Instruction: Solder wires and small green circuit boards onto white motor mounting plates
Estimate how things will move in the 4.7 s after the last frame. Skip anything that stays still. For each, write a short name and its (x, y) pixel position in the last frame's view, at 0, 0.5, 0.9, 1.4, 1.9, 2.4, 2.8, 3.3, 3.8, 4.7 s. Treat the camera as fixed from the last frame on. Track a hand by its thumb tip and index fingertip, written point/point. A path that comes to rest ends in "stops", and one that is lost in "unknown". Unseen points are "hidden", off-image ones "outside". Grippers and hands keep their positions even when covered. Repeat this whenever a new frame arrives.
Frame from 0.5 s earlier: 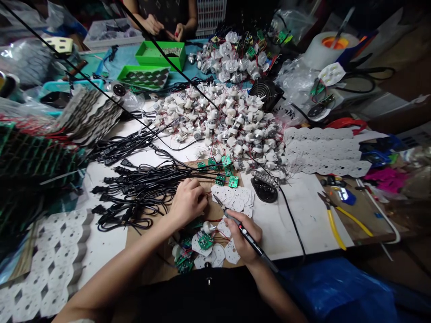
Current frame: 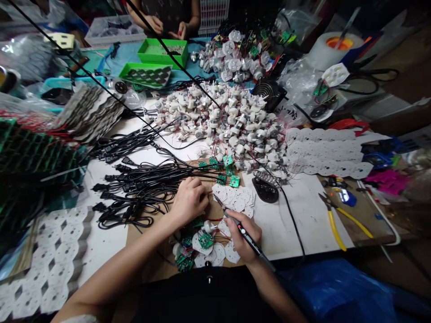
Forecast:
soldering iron: (243, 231) (249, 232) (249, 231) (251, 231) (256, 233) (251, 233) (246, 232) (243, 231) stops
right hand: (231, 219)/(226, 212) (236, 219)/(232, 212) (237, 218)/(233, 211) (239, 220)/(235, 212) (243, 219)/(239, 211) (238, 219)/(234, 212) (232, 219)/(229, 211) (230, 218)/(226, 210) (232, 219)/(228, 211) (230, 219)/(225, 212)

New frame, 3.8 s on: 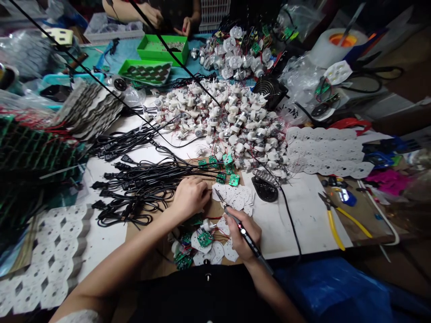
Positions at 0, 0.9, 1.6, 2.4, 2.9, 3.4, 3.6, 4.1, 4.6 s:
soldering iron: (244, 232) (240, 232) (243, 231) (239, 228) (230, 225) (229, 219) (222, 208) (245, 228) (289, 240)
white mounting plate: (219, 192) (219, 192) (219, 192) (214, 213) (218, 213) stops
green circuit board with power cord: (221, 178) (221, 178) (221, 178) (221, 178) (217, 175) (203, 188) hidden hidden hidden
left hand: (208, 189)/(204, 194) (208, 188)/(206, 192) (208, 188)/(207, 192) (200, 188)/(203, 193) (203, 197)/(206, 177) (204, 198)/(202, 185) (209, 199)/(201, 196) (214, 193)/(216, 189) (213, 183)/(210, 180)
right hand: (231, 218)/(227, 210) (229, 217)/(224, 211) (231, 217)/(228, 209) (230, 217)/(230, 204) (224, 211)/(220, 198) (226, 203)/(223, 191) (218, 194)/(218, 182) (234, 213)/(235, 206) (278, 219)/(278, 211)

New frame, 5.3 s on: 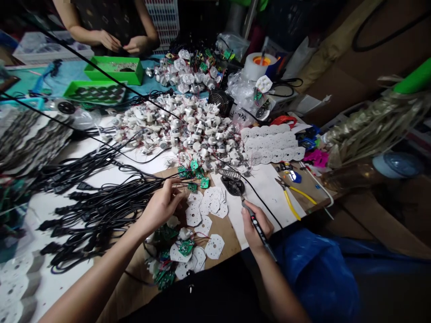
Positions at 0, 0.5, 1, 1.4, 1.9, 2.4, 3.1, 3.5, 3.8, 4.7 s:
soldering iron: (256, 224) (247, 229) (221, 232) (221, 227) (218, 227) (222, 228) (221, 227) (217, 225) (217, 225) (226, 231)
left hand: (185, 192)/(183, 182) (182, 193)/(182, 195) (185, 195)/(186, 198) (184, 196)/(185, 199) (184, 195)/(186, 198) (183, 196)/(185, 199) (183, 194)/(184, 197) (183, 194)/(184, 197) (183, 194)/(184, 197) (186, 198)/(187, 199)
right hand: (246, 209)/(245, 202) (236, 216)/(235, 209) (209, 222)/(206, 214) (209, 218)/(206, 210) (206, 217)/(204, 210) (210, 219)/(208, 210) (207, 217)/(205, 209) (205, 215)/(203, 207) (204, 215)/(203, 207) (212, 220)/(210, 212)

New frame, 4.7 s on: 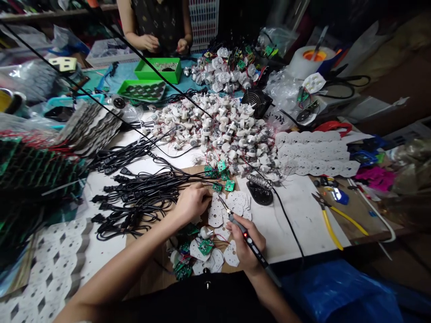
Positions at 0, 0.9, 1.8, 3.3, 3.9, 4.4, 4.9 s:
soldering iron: (249, 240) (251, 238) (249, 241) (248, 230) (246, 228) stops
small white motor with wires: hidden hidden (184, 201) (194, 218) stops
left hand: (209, 197)/(209, 197) (185, 154)/(192, 151) (195, 184)/(194, 181) (210, 190)/(208, 193) stops
right hand: (234, 225)/(232, 216) (239, 227)/(237, 218) (237, 228)/(234, 219) (235, 216)/(232, 209) (233, 214)/(230, 207) stops

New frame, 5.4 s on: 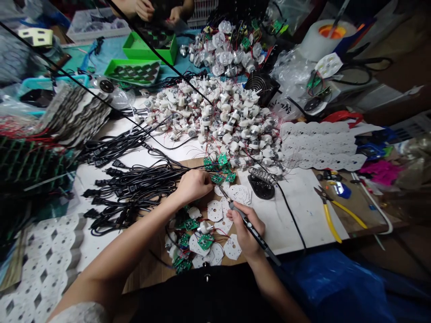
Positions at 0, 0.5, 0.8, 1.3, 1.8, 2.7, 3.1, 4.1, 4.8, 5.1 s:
soldering iron: (249, 225) (260, 230) (254, 238) (237, 222) (242, 231) (287, 242) (286, 241) (274, 244) (263, 255) (258, 253)
white mounting plate: (215, 211) (215, 211) (213, 224) (214, 224) (213, 221) (213, 221) (213, 222) (218, 216) stops
green circuit board with power cord: (217, 179) (217, 179) (217, 179) (217, 179) (217, 180) (206, 209) (208, 209) (211, 208) hidden hidden
left hand: (208, 184)/(208, 186) (207, 197)/(207, 199) (205, 212)/(206, 219) (212, 207)/(210, 209) (206, 198)/(210, 187) (223, 196)/(214, 195) (222, 209)/(218, 210) (220, 196)/(221, 197) (214, 201)/(215, 204) (213, 203)/(214, 206)
right hand: (236, 211)/(233, 203) (249, 217)/(247, 208) (243, 222)/(241, 213) (229, 208)/(226, 197) (232, 215)/(233, 205) (275, 217)/(273, 210) (273, 216)/(271, 210) (263, 221)/(262, 215) (248, 234)/(245, 228) (243, 233)/(239, 227)

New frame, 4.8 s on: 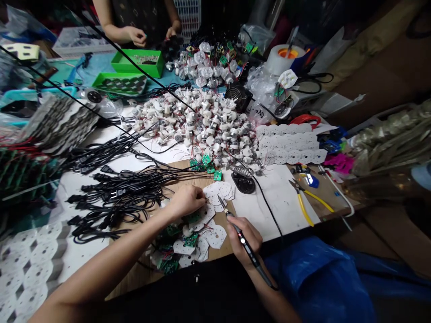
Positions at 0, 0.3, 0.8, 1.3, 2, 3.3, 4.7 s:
soldering iron: (244, 241) (239, 240) (236, 237) (243, 235) (248, 235) (239, 234) (245, 228)
left hand: (201, 199)/(202, 202) (199, 201)/(201, 204) (200, 200)/(202, 203) (200, 201)/(202, 203) (207, 200)/(205, 200) (204, 197)/(208, 198) (155, 142)/(156, 143)

